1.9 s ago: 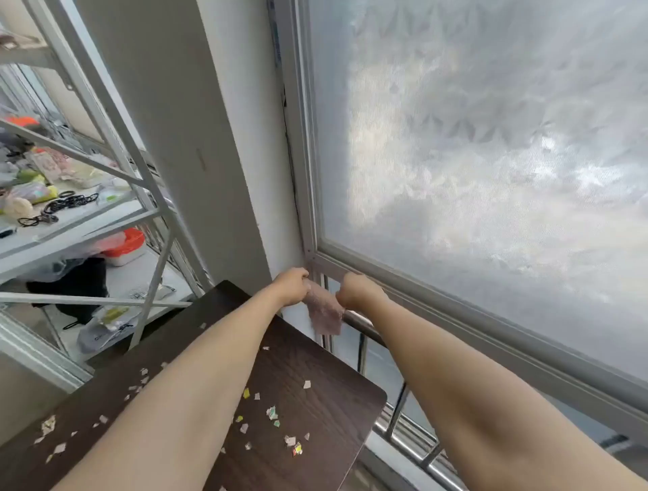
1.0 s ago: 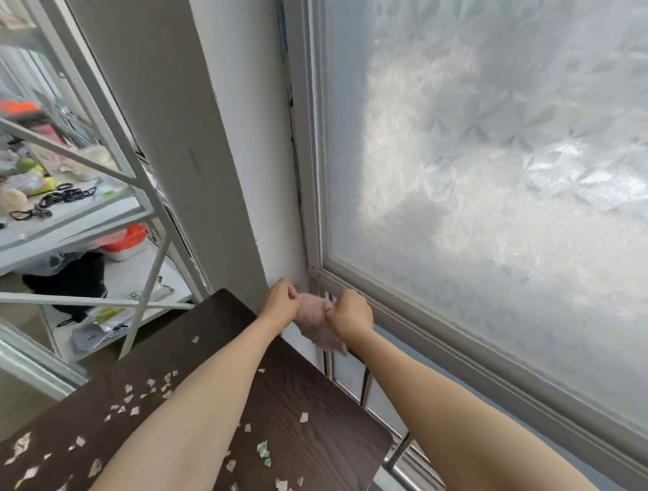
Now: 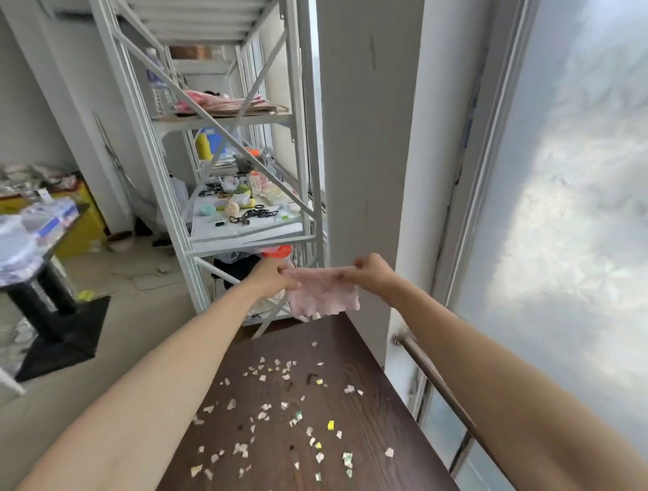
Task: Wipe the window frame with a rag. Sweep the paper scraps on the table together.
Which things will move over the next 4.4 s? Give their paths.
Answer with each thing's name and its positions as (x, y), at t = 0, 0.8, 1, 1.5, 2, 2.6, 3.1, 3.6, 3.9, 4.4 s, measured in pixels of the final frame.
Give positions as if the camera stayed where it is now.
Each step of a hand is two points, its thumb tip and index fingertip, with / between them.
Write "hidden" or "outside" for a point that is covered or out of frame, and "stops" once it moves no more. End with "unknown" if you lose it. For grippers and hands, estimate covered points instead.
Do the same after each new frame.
pink rag: (322, 291) (289, 289) (286, 296) (272, 301) (268, 338) (321, 341) (323, 327) (272, 372) (285, 331) (239, 395)
paper scraps: (283, 415) (283, 415) (283, 415) (283, 415) (283, 415) (283, 415) (283, 415) (266, 411) (267, 412) (250, 418)
left hand: (302, 285)/(298, 281) (292, 282)/(268, 278) (290, 295)/(280, 285) (260, 307)/(247, 295) (272, 337)/(271, 337) (302, 361)/(295, 346) (236, 368)/(237, 354) (225, 373)/(236, 353) stops
right hand: (343, 276)/(358, 281) (296, 283)/(307, 281) (289, 271)/(290, 287) (292, 310)/(279, 307) (273, 337)/(273, 344) (328, 336)/(332, 339) (330, 334)/(331, 329) (290, 382)/(277, 369) (298, 335)/(293, 328) (258, 390)/(240, 388)

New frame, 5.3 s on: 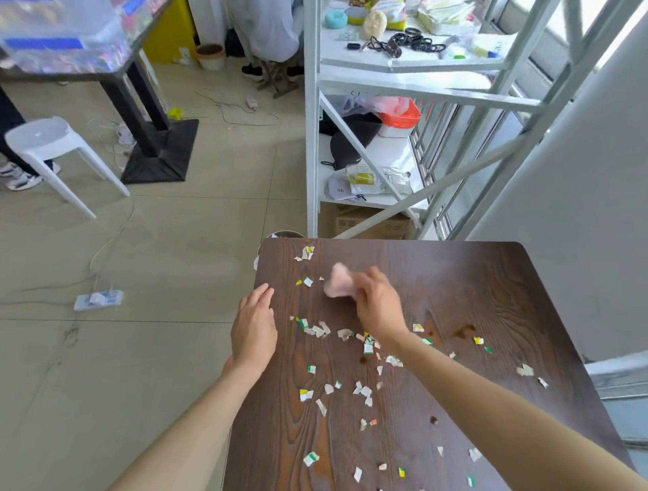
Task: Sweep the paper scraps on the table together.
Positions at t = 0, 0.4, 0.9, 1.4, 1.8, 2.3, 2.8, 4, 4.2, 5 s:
pink rag: (341, 282) (300, 238) (301, 363) (375, 293) (342, 392) (433, 308) (413, 355) (551, 356) (497, 371) (418, 364)
paper scraps: (349, 344) (325, 334) (362, 361) (357, 389) (349, 418) (362, 408) stops
left hand: (265, 309)/(269, 289) (269, 307)/(269, 287) (265, 310)/(268, 288) (273, 309)/(278, 286) (320, 308)/(330, 286) (341, 304)/(348, 283) (386, 301)/(393, 286) (404, 306)/(413, 287) (405, 306)/(413, 287) (365, 325)/(379, 307)
right hand: (361, 286)/(350, 278) (317, 251)/(306, 238) (330, 357)/(304, 364) (395, 299)/(381, 288) (373, 392)/(343, 385) (450, 323)/(436, 306) (438, 363)/(418, 351) (575, 374)/(556, 353) (516, 399)/(499, 372) (436, 395)/(424, 364)

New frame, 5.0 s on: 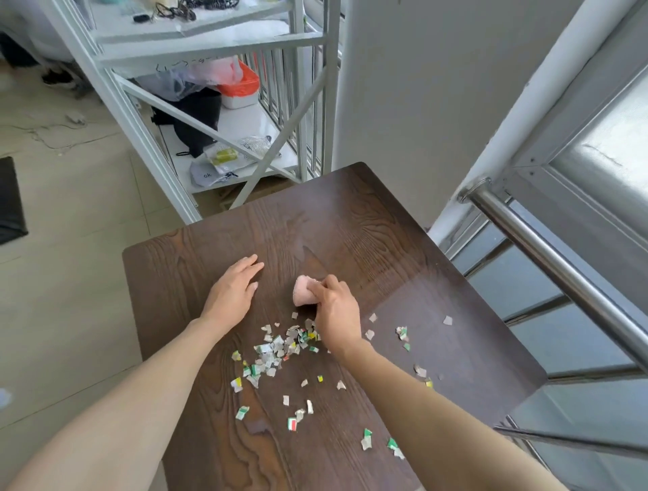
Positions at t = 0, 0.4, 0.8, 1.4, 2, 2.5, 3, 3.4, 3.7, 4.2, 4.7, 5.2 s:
pink rag: (306, 291) (287, 317) (386, 307) (377, 307) (373, 342) (427, 339) (343, 353) (344, 356) (400, 416) (316, 378) (299, 390) (259, 403)
paper scraps: (278, 349) (274, 360) (275, 356) (278, 361) (281, 363) (281, 364) (278, 367) (274, 373) (276, 374) (271, 373) (252, 380) (251, 373)
left hand: (253, 282)/(260, 261) (241, 301)/(246, 277) (246, 306)/(253, 284) (248, 306)/(257, 290) (253, 311)/(263, 293) (221, 343)/(230, 327) (194, 376)/(214, 343) (192, 376)/(214, 344) (192, 393)/(210, 361) (187, 395)/(208, 359) (183, 398)/(207, 363) (178, 403)/(203, 363)
right hand: (328, 307)/(311, 288) (311, 321)/(290, 307) (405, 330)/(391, 302) (399, 323)/(383, 303) (389, 369)/(377, 347) (445, 357)/(433, 335) (354, 379)/(351, 357) (362, 374)/(344, 358) (422, 444)/(407, 423) (318, 400)/(321, 383) (309, 410)/(308, 402) (266, 393)/(276, 387)

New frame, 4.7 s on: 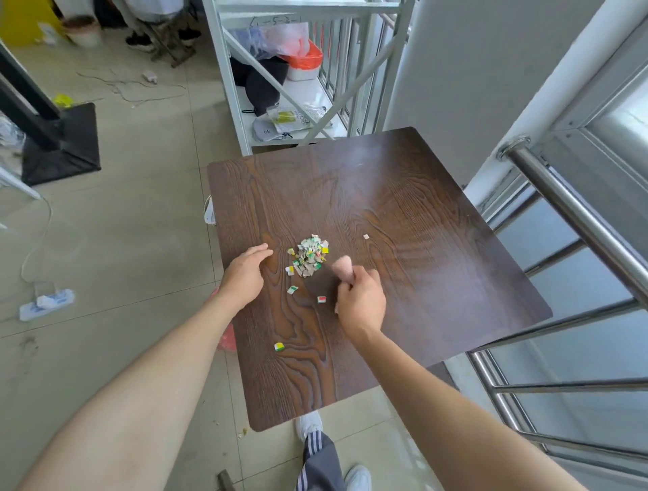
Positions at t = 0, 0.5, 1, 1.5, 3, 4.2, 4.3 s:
pink rag: (343, 270) (310, 277) (286, 335) (301, 247) (316, 248) (293, 206) (286, 207)
paper scraps: (309, 256) (307, 254) (308, 255) (308, 234) (278, 229) (272, 226) (270, 226)
left hand: (249, 268)/(269, 251) (246, 270)/(266, 249) (243, 274)/(265, 249) (242, 275)/(257, 249) (264, 274)/(262, 250) (273, 288)/(262, 264) (275, 291)/(263, 266)
right hand: (350, 285)/(349, 283) (317, 269)/(323, 271) (291, 332)/(306, 334) (298, 246)/(313, 250) (322, 240)/(320, 254) (297, 218)/(298, 214) (293, 221)/(292, 206)

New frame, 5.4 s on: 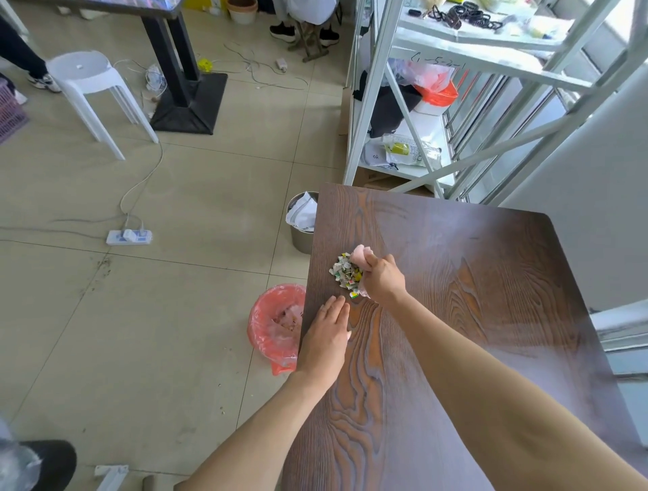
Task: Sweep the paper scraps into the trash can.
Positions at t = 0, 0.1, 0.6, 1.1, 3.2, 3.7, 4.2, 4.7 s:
pink rag: (362, 263) (357, 264) (334, 255) (310, 256) (263, 268) (276, 255) (315, 254) (356, 271)
paper scraps: (346, 273) (342, 273) (322, 269) (306, 276) (283, 326) (283, 326) (283, 326) hidden
right hand: (371, 273)/(366, 250) (369, 272)/(361, 251) (346, 268)/(336, 248) (326, 267)/(311, 252) (284, 275)/(277, 254) (289, 255)/(293, 249) (322, 248)/(319, 264) (377, 258)/(357, 277)

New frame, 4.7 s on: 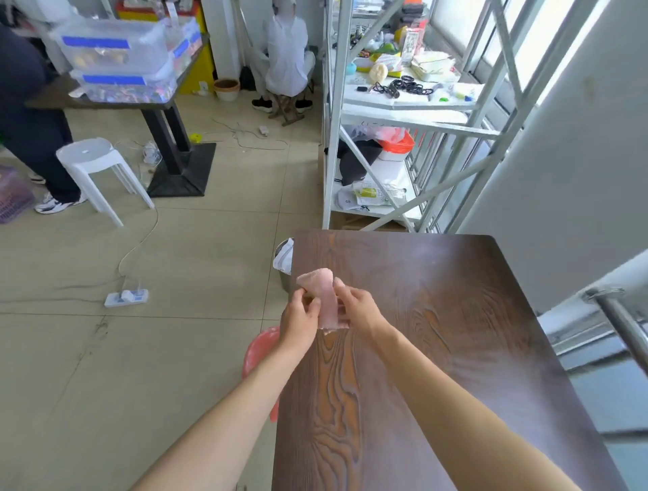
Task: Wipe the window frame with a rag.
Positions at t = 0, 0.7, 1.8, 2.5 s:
pink rag: (322, 297) (464, 301) outside outside
left hand: (318, 297)/(317, 293) (455, 298)/(460, 292) outside outside
right hand: (336, 284)/(324, 302) (486, 293)/(462, 318) outside outside

